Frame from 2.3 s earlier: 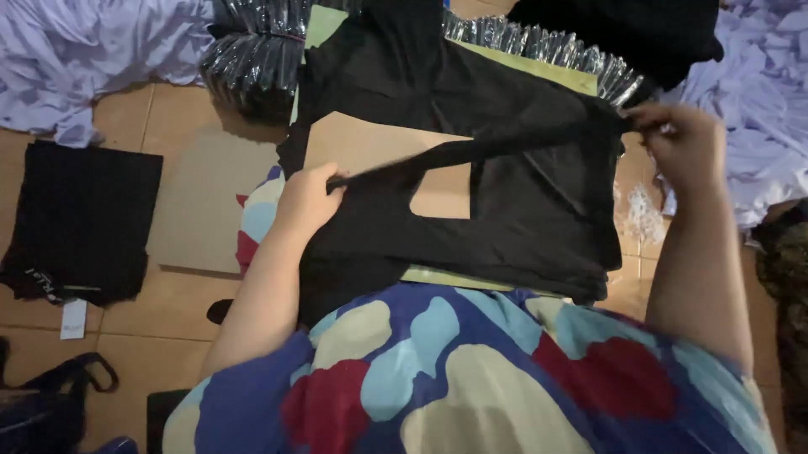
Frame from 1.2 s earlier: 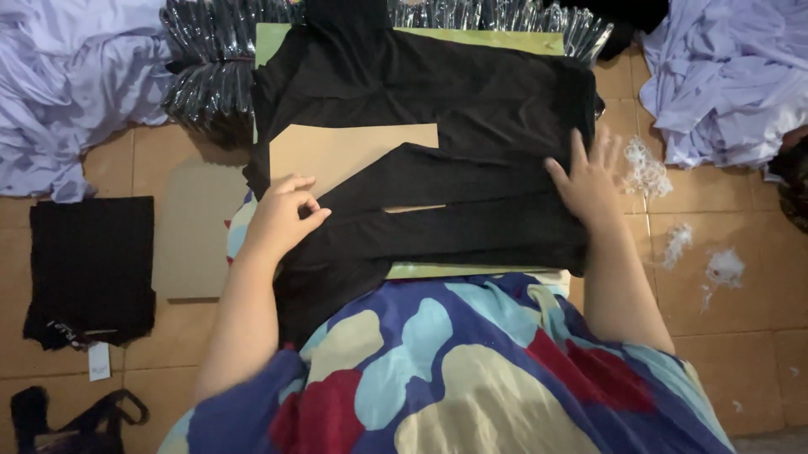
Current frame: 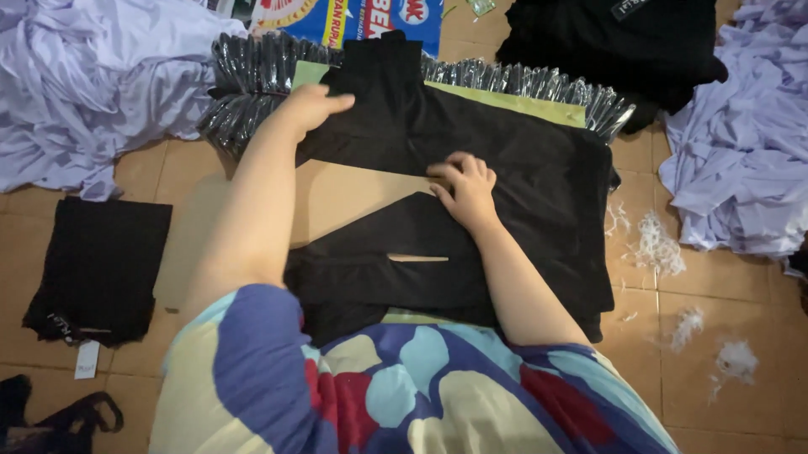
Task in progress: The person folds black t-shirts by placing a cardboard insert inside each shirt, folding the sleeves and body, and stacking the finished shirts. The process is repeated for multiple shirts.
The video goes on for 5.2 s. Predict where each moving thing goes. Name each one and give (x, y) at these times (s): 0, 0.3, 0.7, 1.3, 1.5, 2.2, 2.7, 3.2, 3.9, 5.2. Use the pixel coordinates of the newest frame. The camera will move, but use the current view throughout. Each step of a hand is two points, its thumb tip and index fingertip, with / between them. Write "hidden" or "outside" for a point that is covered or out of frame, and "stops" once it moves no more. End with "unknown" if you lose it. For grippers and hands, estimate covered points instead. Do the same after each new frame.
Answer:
black long-sleeved shirt: (448, 202) (439, 202) (434, 211) (435, 212) (436, 209) (428, 211) (411, 219) (426, 237) (449, 224) (441, 219)
left hand: (356, 102)/(326, 98) (329, 201)/(312, 205) (325, 224)/(320, 224) (327, 230)/(309, 242) (326, 231)/(308, 244) (326, 230)/(314, 236) (321, 233)/(318, 237) (315, 245)/(327, 242) (377, 234)/(380, 203) (436, 288)/(438, 217)
right hand: (433, 187)/(433, 171) (439, 194)/(433, 154) (500, 197)/(492, 178) (622, 214)/(618, 190) (524, 231)/(537, 200) (373, 143)/(386, 132) (457, 80)/(423, 62) outside (601, 249)/(603, 242) (602, 257)/(605, 261)

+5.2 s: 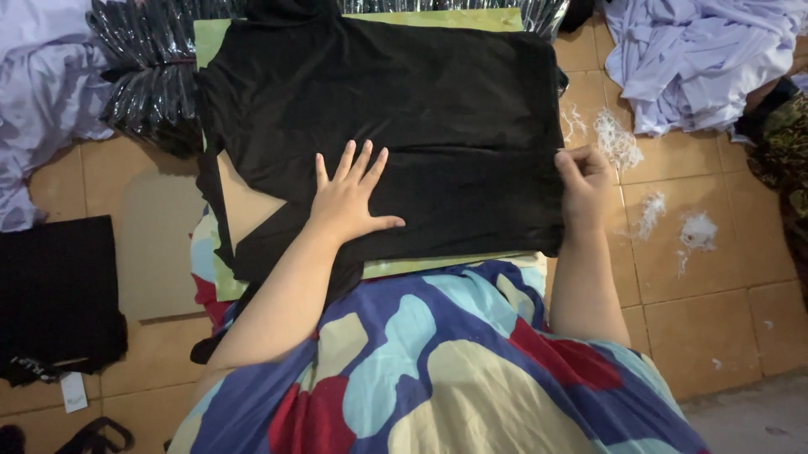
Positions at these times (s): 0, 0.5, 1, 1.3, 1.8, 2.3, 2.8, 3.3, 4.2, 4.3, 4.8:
black long-sleeved shirt: (391, 151) (393, 153) (396, 147) (394, 146) (396, 148) (396, 145) (392, 145) (394, 146) (394, 162) (380, 168) (321, 201)
left hand: (402, 223)/(387, 150) (405, 224)/(386, 149) (406, 225)/(387, 150) (406, 223)/(386, 147) (542, 146)/(525, 119) (519, 149)/(514, 130) (517, 146)/(517, 130) (544, 150)/(509, 127) (360, 151)/(339, 134) (269, 152)/(246, 131) (232, 217)/(205, 168)
right hand: (559, 153)/(563, 157) (529, 158)/(535, 156) (461, 177)/(492, 137) (563, 146)/(586, 125) (543, 135)/(551, 120) (545, 138)/(553, 131) (542, 158)/(546, 139) (559, 129)/(524, 132) (633, 159)/(583, 156) (599, 159)/(551, 158) (346, 210)/(335, 170)

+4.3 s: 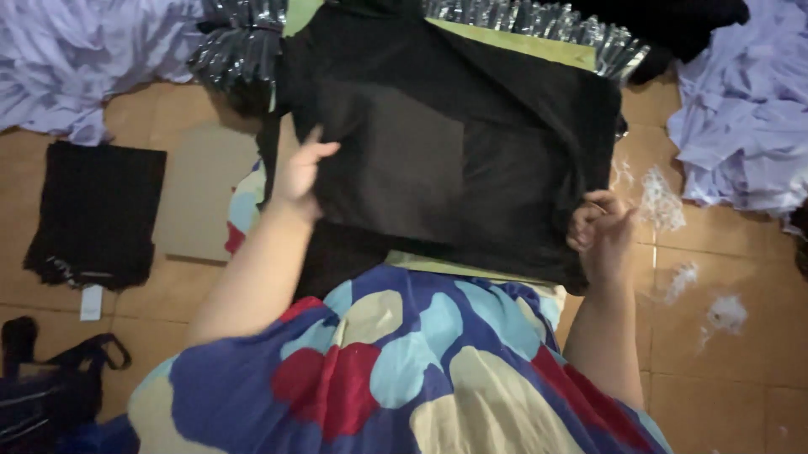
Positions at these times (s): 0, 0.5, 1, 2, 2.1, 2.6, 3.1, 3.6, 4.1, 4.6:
black long-sleeved shirt: (423, 164) (363, 181) (373, 182) (380, 176) (385, 178) (313, 198) (44, 205) (99, 211) stops
left hand: (326, 124)/(309, 102) (275, 176)/(263, 126) (360, 151)/(345, 116) (371, 230)/(394, 219) (348, 220)/(371, 206) (199, 220)/(241, 221) outside/(50, 254) (73, 259)/(92, 268) (120, 235)/(42, 245) (303, 194)/(283, 219)
right hand: (638, 207)/(590, 196) (381, 196)/(381, 156) (383, 205)/(389, 161) (433, 198)/(444, 165) (446, 207)/(456, 171) (377, 185)/(368, 158) (353, 178)/(335, 167) (348, 172)/(330, 166) (362, 215)/(345, 193) (645, 249)/(656, 245)

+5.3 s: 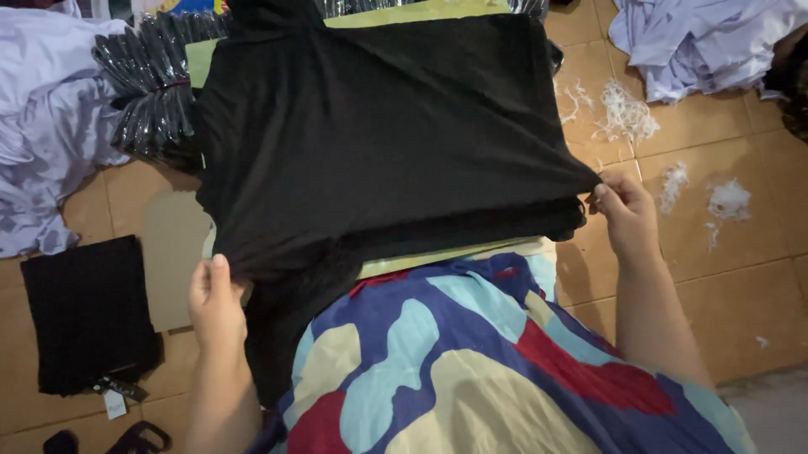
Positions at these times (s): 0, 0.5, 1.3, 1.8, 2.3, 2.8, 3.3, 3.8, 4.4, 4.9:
black long-sleeved shirt: (385, 139) (381, 146) (377, 145) (382, 150) (392, 154) (386, 134) stops
tan cardboard insert: hidden hidden hidden hidden hidden hidden hidden hidden (117, 239) (195, 167)
grey-brown cardboard insert: (177, 259) (177, 259) (177, 259) (177, 259) (177, 259) (177, 259) (177, 259) (170, 259) (136, 235) (87, 250)
left hand: (219, 257)/(212, 261) (251, 284)/(238, 286) (281, 192)/(251, 158) (289, 100)/(267, 55) (281, 85)/(257, 59) (330, 154)/(315, 111) (202, 288)/(174, 273) (167, 315)/(143, 331) (113, 288)/(119, 293) (152, 269)/(155, 287)
right hand: (598, 187)/(595, 185) (598, 207)/(594, 207) (478, 156)/(486, 119) (527, 29)/(534, 26) (540, 20)/(548, 22) (450, 113)/(450, 70) (609, 142)/(608, 130) (565, 140)/(577, 119) (535, 152)/(550, 125) (352, 238)/(346, 166)

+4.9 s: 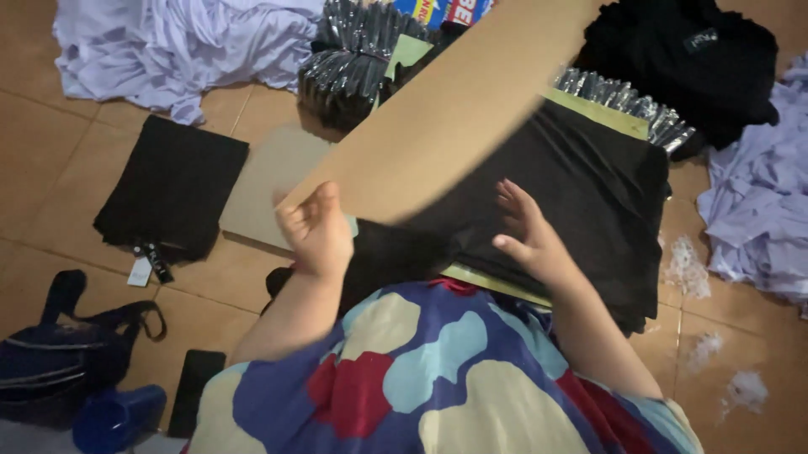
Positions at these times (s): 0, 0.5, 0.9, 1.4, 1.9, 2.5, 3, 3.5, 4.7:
black long-sleeved shirt: (543, 202) (543, 202) (543, 202) (543, 202) (543, 202) (540, 198) (535, 195) (539, 192) (512, 206)
tan cardboard insert: (442, 120) (452, 125) (585, 84) (460, 156) stops
grey-brown cardboard insert: (239, 137) (192, 128) (156, 121) (259, 176) stops
left hand: (338, 175)/(323, 191) (321, 186)/(332, 200) (188, 203)/(181, 214) (239, 227)/(234, 230) (332, 222)/(326, 232) (389, 269)/(377, 272) (371, 230)/(376, 231) (381, 253)/(363, 251) (451, 85)/(437, 61)
right hand: (490, 238)/(508, 183) (505, 207)/(504, 214) (568, 167)/(573, 125) (433, 206)/(421, 184) (427, 210)/(419, 191) (468, 246)/(476, 236) (452, 260)/(471, 240) (451, 253)/(469, 240) (657, 246)/(658, 238)

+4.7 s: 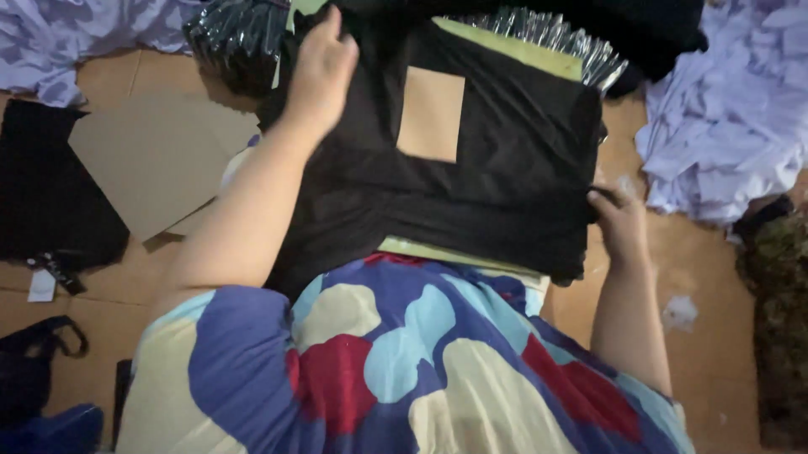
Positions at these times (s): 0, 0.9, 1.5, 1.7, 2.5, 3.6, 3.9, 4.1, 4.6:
black long-sleeved shirt: (442, 170) (446, 169) (424, 190) (389, 188) (410, 167) (375, 126) (394, 132) (415, 138) (464, 134)
tan cardboard insert: (427, 113) (427, 113) (427, 113) (427, 113) (401, 155) (370, 135) stops
left hand: (347, 39)/(331, 10) (314, 125)/(299, 123) (304, 173)/(294, 150) (299, 178)/(290, 159) (361, 167)/(357, 136) (336, 160)/(338, 134) (339, 159)/(337, 139) (334, 162)/(341, 153) (337, 188)/(347, 177)
right hand: (590, 195)/(591, 187) (599, 185)/(597, 187) (588, 222)/(611, 203) (537, 170)/(542, 151) (439, 127)/(439, 120) outside outside (622, 58)/(613, 12) (587, 214)/(569, 193)

